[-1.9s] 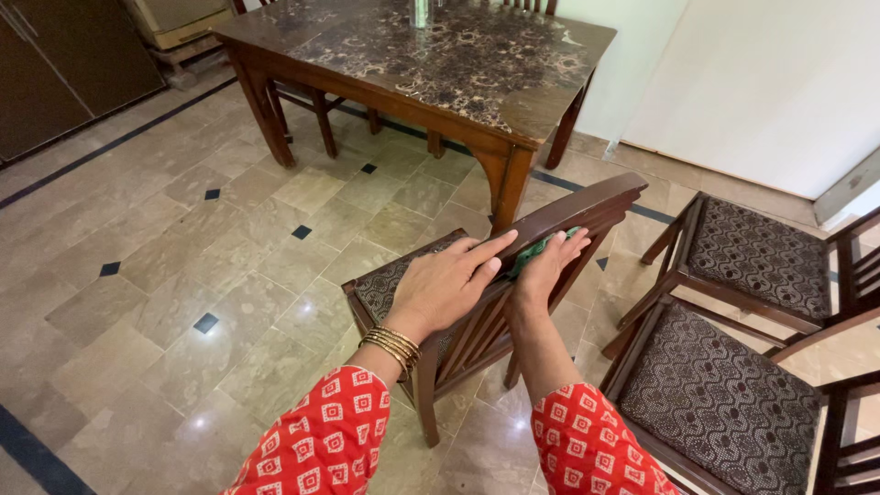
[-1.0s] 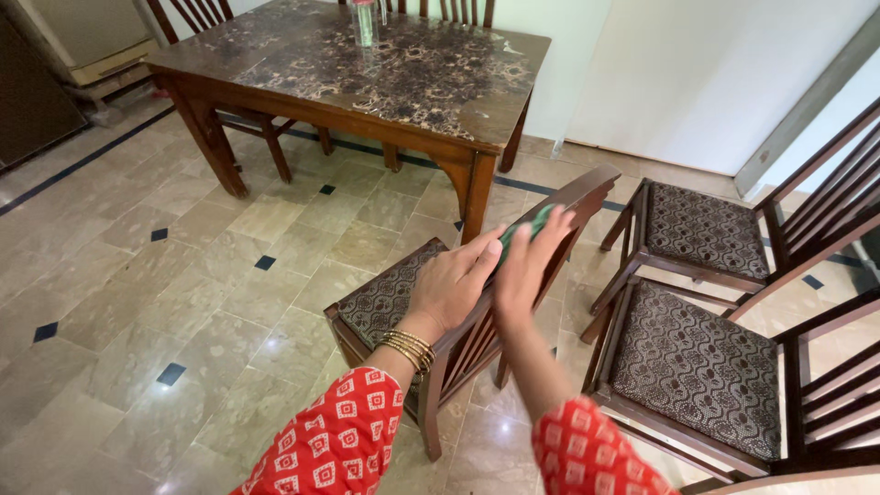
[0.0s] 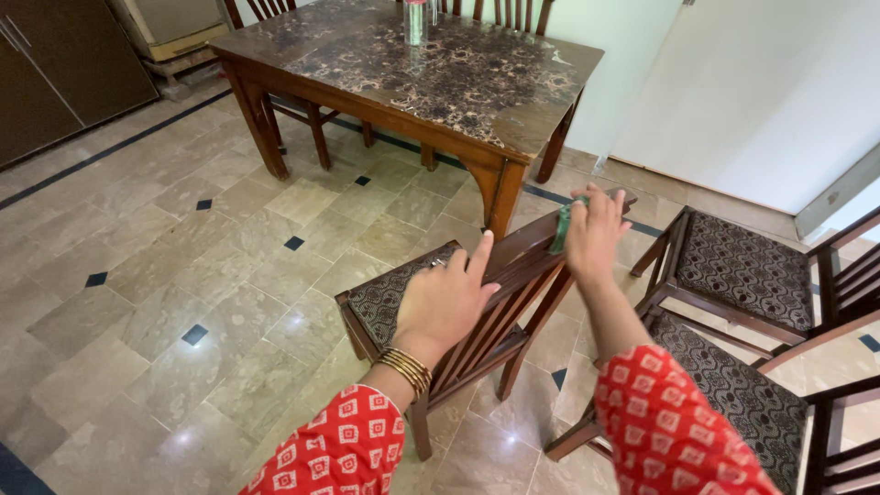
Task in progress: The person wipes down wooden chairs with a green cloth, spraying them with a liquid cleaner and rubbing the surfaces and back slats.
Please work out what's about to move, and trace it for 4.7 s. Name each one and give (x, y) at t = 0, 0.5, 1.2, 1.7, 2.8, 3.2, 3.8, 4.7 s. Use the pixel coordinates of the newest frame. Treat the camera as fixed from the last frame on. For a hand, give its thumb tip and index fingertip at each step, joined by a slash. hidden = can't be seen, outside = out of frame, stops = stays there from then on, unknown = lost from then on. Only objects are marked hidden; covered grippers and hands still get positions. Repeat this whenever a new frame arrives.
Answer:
green cloth: (562, 227) (515, 252) (516, 250) (516, 249) (553, 273) (517, 312) (446, 335) (312, 379)
wooden slat-back chair: (467, 316) (488, 316) (525, 311) (504, 314) (455, 330) (421, 350) (384, 339) (304, 335)
left hand: (495, 291)/(485, 234) (494, 289)/(466, 254) (490, 251)/(437, 186) (489, 282)/(455, 233) (353, 278)/(337, 270) (308, 282)/(238, 292) (336, 271)/(242, 314) (254, 322)/(186, 324)
right hand: (577, 201)/(572, 195) (532, 224)/(514, 220) (463, 275)/(459, 252) (506, 252)/(509, 212) (542, 272)/(562, 243) (506, 305)/(518, 270) (430, 324)/(446, 282) (334, 320)/(289, 336)

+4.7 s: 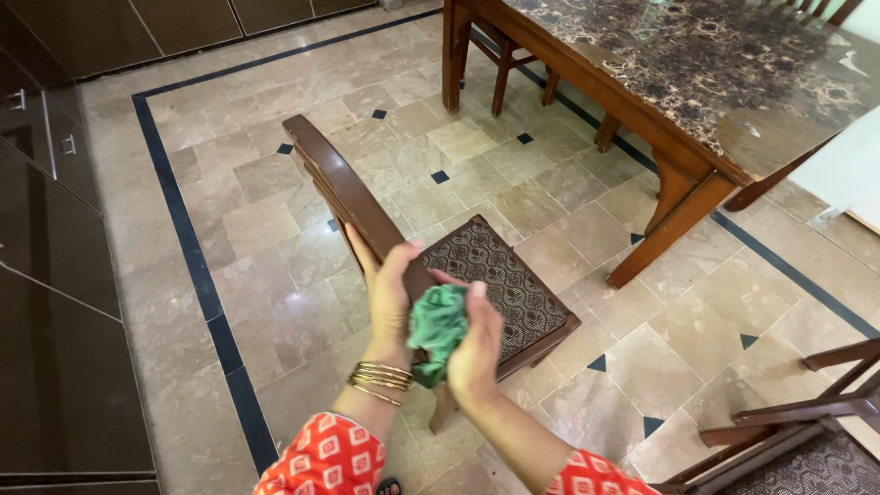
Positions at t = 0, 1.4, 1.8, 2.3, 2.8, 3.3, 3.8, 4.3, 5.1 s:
green cloth: (439, 327) (363, 344) (389, 342) (433, 305) (481, 210) (481, 140) (500, 109) (473, 89) (472, 79)
wooden slat-back chair: (447, 282) (380, 307) (400, 310) (439, 279) (494, 226) (505, 179) (481, 149) (479, 137) (470, 130)
left hand: (411, 250)/(354, 223) (328, 324)/(281, 228) (352, 324)/(310, 228) (414, 257)/(380, 177) (463, 160)/(463, 93) (472, 125)/(481, 63) (460, 95)/(469, 41) (462, 69)/(487, 21) (454, 60)/(457, 23)
right hand: (483, 283)/(433, 276) (368, 319)/(349, 331) (396, 323)/(372, 319) (440, 286)/(417, 276) (506, 195)/(481, 191) (498, 130)/(496, 127) (508, 107)/(493, 108) (493, 79)/(484, 77) (472, 72)/(479, 66)

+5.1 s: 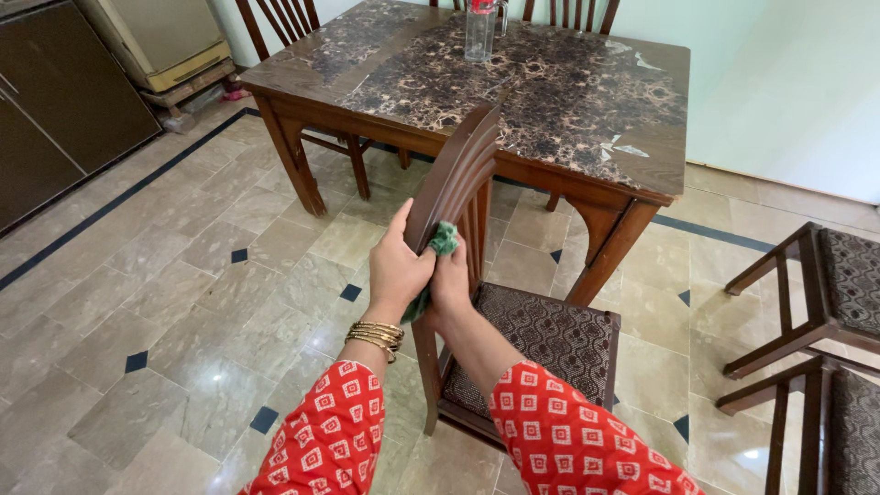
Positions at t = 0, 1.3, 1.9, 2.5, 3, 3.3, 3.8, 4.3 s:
green cloth: (441, 245) (715, 391) outside outside outside outside outside outside
wooden slat-back chair: (488, 316) (573, 342) stops
wooden slat-back chair: (832, 433) (832, 433) (832, 433) (832, 433) (832, 433) (832, 433) outside outside
left hand: (430, 246)/(408, 199) (699, 363)/(716, 372) outside outside outside outside outside outside
right hand: (441, 239)/(439, 224) (738, 386)/(744, 362) outside outside outside outside outside outside

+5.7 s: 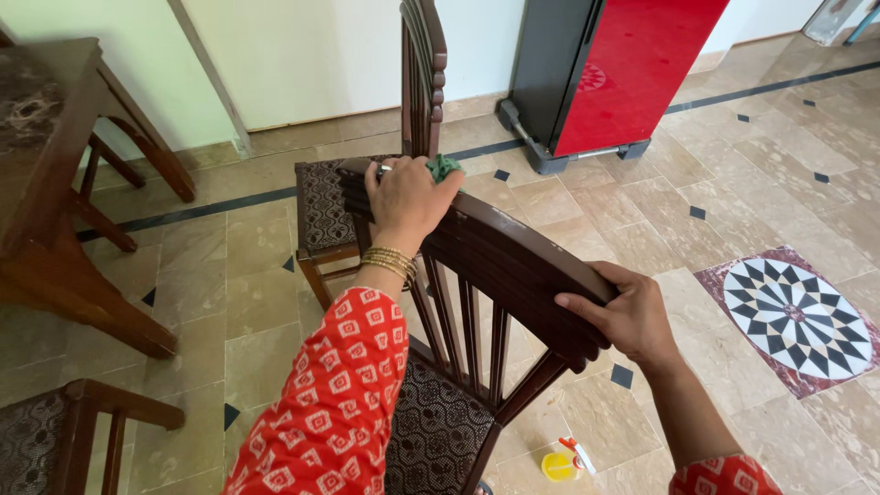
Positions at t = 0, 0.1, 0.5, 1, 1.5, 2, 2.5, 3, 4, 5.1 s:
green cloth: (440, 169) (426, 175) (336, 210) (208, 235) (181, 268) (175, 294) (191, 360) (344, 406) (623, 439) (660, 491)
wooden slat-back chair: (454, 360) (450, 363) (410, 381) (369, 391) (374, 391) (373, 393) (385, 401) (412, 428) stops
left hand: (457, 172)/(434, 195) (443, 176)/(417, 200) (344, 213)/(312, 208) (209, 236)/(184, 233) (193, 273)/(171, 277) (191, 301)/(155, 308) (218, 365)/(166, 365) (361, 424)/(328, 395) (625, 436)/(589, 422) (662, 488)/(641, 481)
right hand: (560, 298)/(571, 276) (551, 298)/(561, 276) (486, 304)/(487, 277) (409, 317)/(466, 253) (406, 293)/(444, 221) (410, 280)/(432, 204) (420, 289)/(436, 206) (420, 402)/(417, 333) (666, 434)/(654, 393) (671, 468)/(657, 446)

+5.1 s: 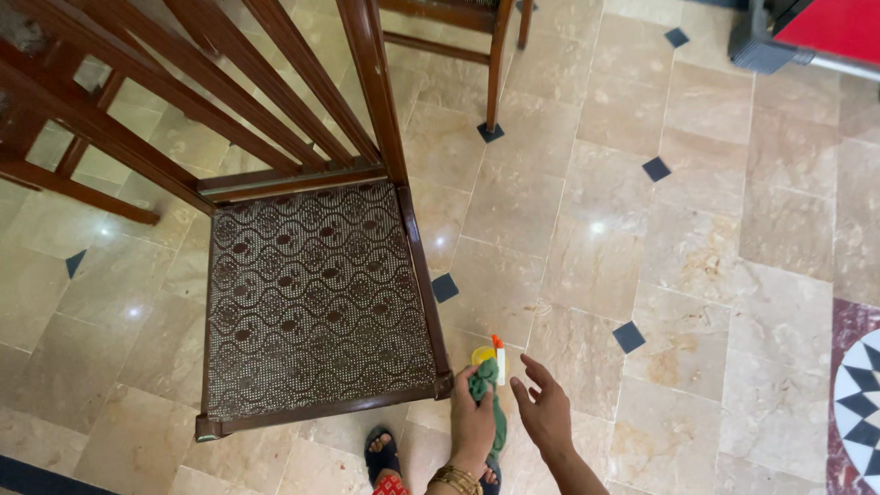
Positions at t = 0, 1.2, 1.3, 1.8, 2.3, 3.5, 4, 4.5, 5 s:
green cloth: (485, 388) (522, 396) (493, 407) (494, 409) (195, 382) outside hidden outside outside
spray bottle of yellow cleaner: (490, 359) (518, 363) (529, 377) (518, 472) hidden outside hidden hidden hidden
left hand: (489, 387)/(476, 368) (523, 407)/(514, 361) (547, 428)/(519, 367) (522, 435)/(506, 358) (228, 386)/(195, 325) outside unknown
right hand: (514, 379)/(524, 354) (532, 368)/(537, 361) (540, 375)/(545, 366) outside/(554, 323) outside unknown

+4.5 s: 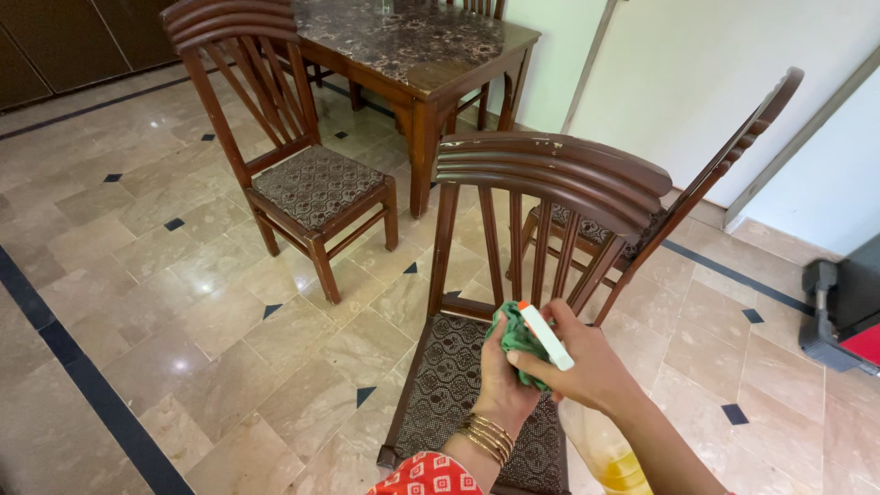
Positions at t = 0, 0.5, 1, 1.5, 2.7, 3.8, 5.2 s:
green cloth: (520, 341) (484, 320) (500, 322) (511, 328) (567, 324) (553, 199) (476, 250)
spray bottle of yellow cleaner: (588, 419) (575, 423) (591, 413) (607, 403) (649, 380) (599, 292) (540, 317)
left hand: (497, 309)/(534, 307) (450, 293)/(469, 275) (469, 299)/(480, 283) (459, 306)/(507, 287) (537, 296)/(566, 294) (530, 176)/(557, 172) (453, 241)/(475, 228)
right hand: (514, 355)/(535, 326) (512, 356)/(525, 368) (546, 351)/(553, 365) (562, 354)/(555, 356) (604, 331)/(600, 351) (603, 215)/(601, 230) (527, 252)/(534, 265)

